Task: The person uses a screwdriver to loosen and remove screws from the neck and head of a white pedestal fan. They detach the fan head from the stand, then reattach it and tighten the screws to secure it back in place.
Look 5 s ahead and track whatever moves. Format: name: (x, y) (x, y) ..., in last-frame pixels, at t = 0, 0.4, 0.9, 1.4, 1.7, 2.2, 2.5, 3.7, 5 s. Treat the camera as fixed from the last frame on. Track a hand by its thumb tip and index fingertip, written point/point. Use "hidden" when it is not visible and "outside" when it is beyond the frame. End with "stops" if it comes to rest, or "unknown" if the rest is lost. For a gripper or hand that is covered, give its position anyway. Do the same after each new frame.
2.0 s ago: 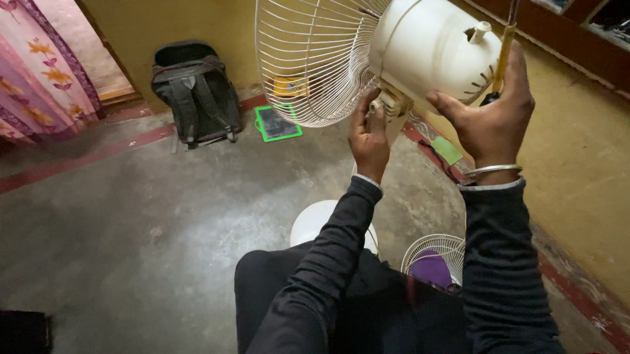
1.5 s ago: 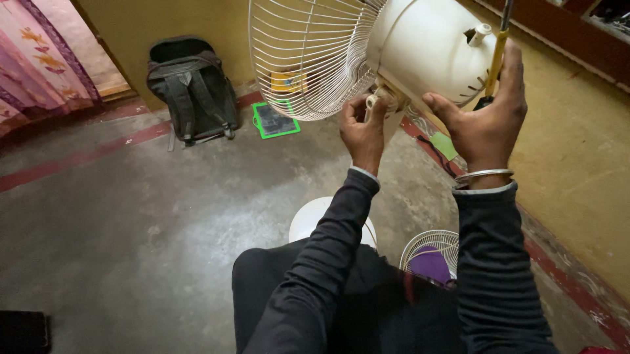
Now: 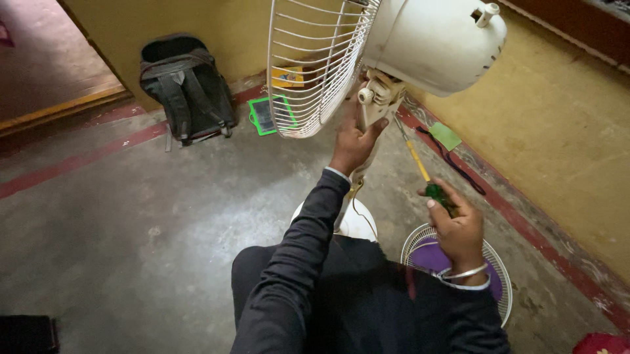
yellow screwdriver with green handle: (422, 169) (388, 198) (386, 224) (421, 177) (419, 174) (414, 162) (403, 172) (408, 168) (425, 152)
left hand: (385, 122)/(363, 89) (362, 170)/(352, 137) (351, 186)/(341, 162) (389, 127)/(363, 93) (390, 126)/(367, 95) (391, 126)/(367, 95) (390, 126)/(367, 95) (391, 126)/(367, 94) (397, 126)/(370, 92)
right hand: (430, 204)/(431, 181) (403, 221)/(406, 205) (394, 245)/(400, 232) (432, 204)/(436, 186) (434, 202)/(434, 183) (426, 193)/(430, 170) (408, 202)/(418, 186) (415, 197)/(424, 180) (448, 179)/(450, 159)

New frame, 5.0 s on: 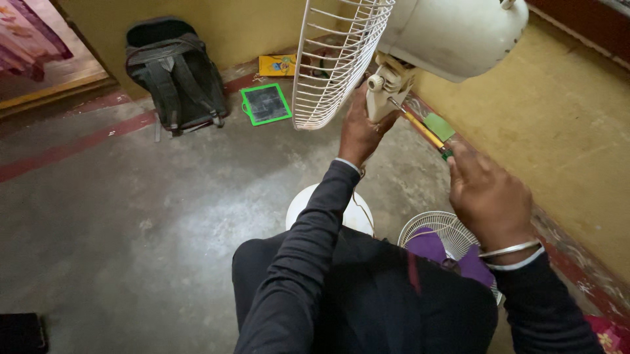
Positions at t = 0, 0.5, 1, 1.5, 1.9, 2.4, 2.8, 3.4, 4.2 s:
yellow screwdriver with green handle: (431, 138) (441, 162) (455, 146) (455, 143) (454, 136) (448, 142) (453, 143) (437, 153) (438, 137)
left hand: (400, 112)/(374, 78) (331, 163)/(326, 138) (376, 137)/(359, 100) (402, 113)/(383, 88) (403, 116)/(388, 90) (402, 118)/(389, 92) (400, 115)/(387, 90) (396, 114)/(381, 87) (398, 109)/(375, 68)
right hand: (454, 164)/(456, 144) (471, 170)/(455, 176) (472, 165)/(472, 153) (470, 165)/(474, 150) (470, 156)/(476, 143) (471, 152)/(451, 157) (478, 161)/(471, 157) (459, 173)/(459, 160) (455, 152)/(460, 143)

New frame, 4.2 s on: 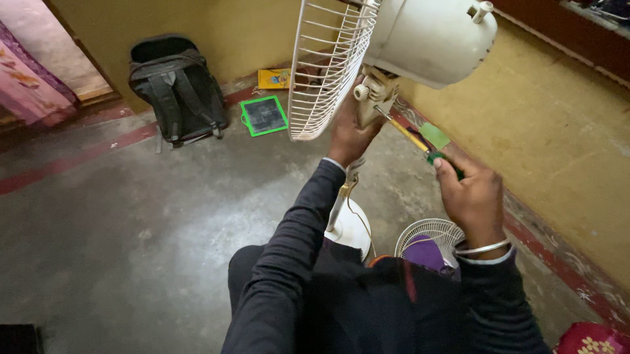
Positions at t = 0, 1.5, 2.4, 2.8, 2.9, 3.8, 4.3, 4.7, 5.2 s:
yellow screwdriver with green handle: (420, 145) (415, 151) (417, 147) (420, 158) (416, 157) (423, 157) (407, 152) (422, 157) (431, 160)
left hand: (384, 118)/(361, 78) (387, 119)/(366, 79) (387, 118)/(366, 83) (388, 117)/(371, 86) (388, 117)/(371, 88) (390, 117)/(372, 86) (388, 115)/(367, 83) (388, 118)/(370, 86) (363, 156)/(348, 112)
right hand: (437, 160)/(441, 151) (430, 176)/(437, 171) (429, 172)/(437, 160) (443, 174)/(430, 168) (438, 172)/(426, 174) (436, 179)/(425, 162) (421, 179)/(423, 157) (442, 185)/(438, 164) (452, 188)/(449, 169)

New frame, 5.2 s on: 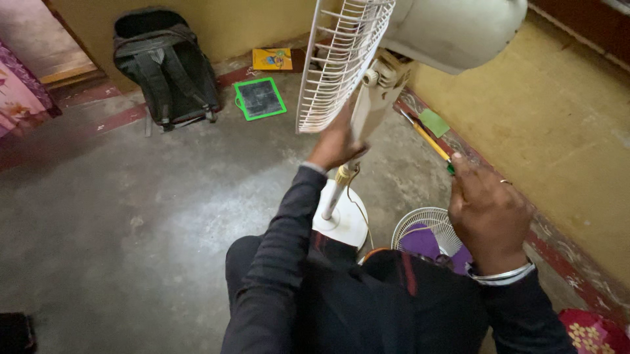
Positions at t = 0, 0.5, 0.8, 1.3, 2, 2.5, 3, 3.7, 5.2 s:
yellow screwdriver with green handle: (438, 149) (437, 148) (434, 143) (428, 133) (435, 118) (434, 120) (440, 120) (436, 121) (445, 159)
left hand: (364, 144)/(349, 97) (353, 133)/(336, 106) (373, 134)/(357, 100) (373, 134)/(359, 99) (372, 134)/(359, 100) (372, 132)/(360, 97) (373, 132)/(359, 97) (373, 133)/(360, 98) (371, 113)/(346, 95)
right hand: (459, 179)/(456, 158) (457, 180)/(458, 164) (456, 172)/(454, 155) (446, 163)/(444, 140) (464, 140)/(453, 124) (460, 143)/(451, 124) (469, 146)/(459, 128) (469, 151)/(456, 129) (462, 184)/(465, 165)

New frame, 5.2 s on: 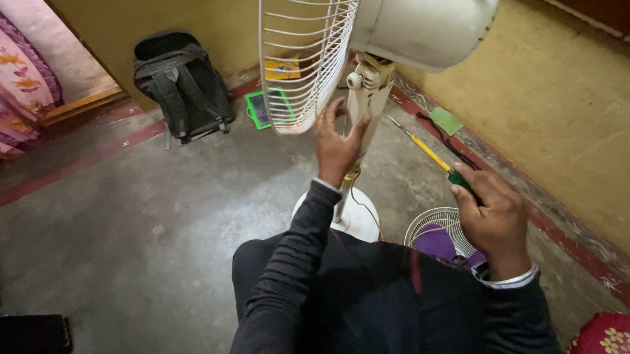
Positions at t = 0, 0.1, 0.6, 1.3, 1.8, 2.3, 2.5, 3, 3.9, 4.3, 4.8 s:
yellow screwdriver with green handle: (437, 159) (436, 161) (428, 154) (416, 145) (422, 135) (434, 140) (427, 144) (423, 134) (411, 145) (425, 142) (418, 137)
left hand: (365, 117)/(341, 100) (373, 104)/(347, 88) (332, 127)/(329, 123) (391, 109)/(371, 68) (389, 106)/(373, 74) (392, 109)/(375, 76) (391, 108)/(372, 76) (389, 108)/(370, 74) (389, 107)/(375, 75) (390, 107)/(373, 74) (390, 109)/(370, 73)
right hand: (455, 185)/(458, 165) (455, 185)/(458, 166) (443, 178)/(449, 159) (432, 168)/(429, 155) (440, 161)/(437, 139) (466, 160)/(454, 140) (459, 161)/(441, 151) (447, 160)/(439, 140) (432, 183)/(417, 156) (438, 169)/(441, 147) (438, 172)/(433, 147)

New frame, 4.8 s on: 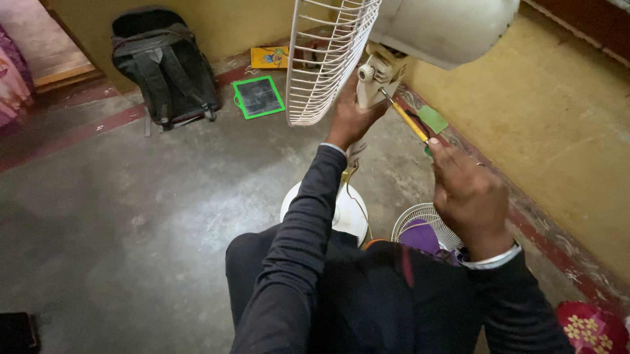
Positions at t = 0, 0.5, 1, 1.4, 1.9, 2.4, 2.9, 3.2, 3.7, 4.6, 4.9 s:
white pedestal fan: (380, 74) (379, 76) (378, 79) (377, 78) (378, 79) (375, 76) (342, 71) (334, 75) (364, 69) (360, 72) (367, 72)
yellow screwdriver with green handle: (419, 133) (423, 140) (418, 143) (422, 133) (417, 143) (417, 163) (422, 190) (403, 192) (398, 192) (421, 147) (416, 143)
left hand: (388, 104)/(369, 67) (387, 105)/(373, 70) (385, 108)/(371, 77) (388, 105)/(371, 69) (386, 109)/(373, 73) (380, 126)/(349, 97) (359, 123)/(342, 107) (349, 130)/(335, 113) (361, 115)/(338, 109) (326, 131)/(324, 123) (338, 129)/(332, 119)
right hand: (437, 168)/(434, 143) (444, 168)/(439, 150) (440, 168)/(431, 154) (442, 162)/(443, 140) (431, 173)/(433, 151) (431, 194)/(430, 175) (426, 212)/(425, 202) (412, 213)/(410, 203) (406, 213)/(404, 206) (441, 175)/(447, 163) (433, 173)/(438, 164)

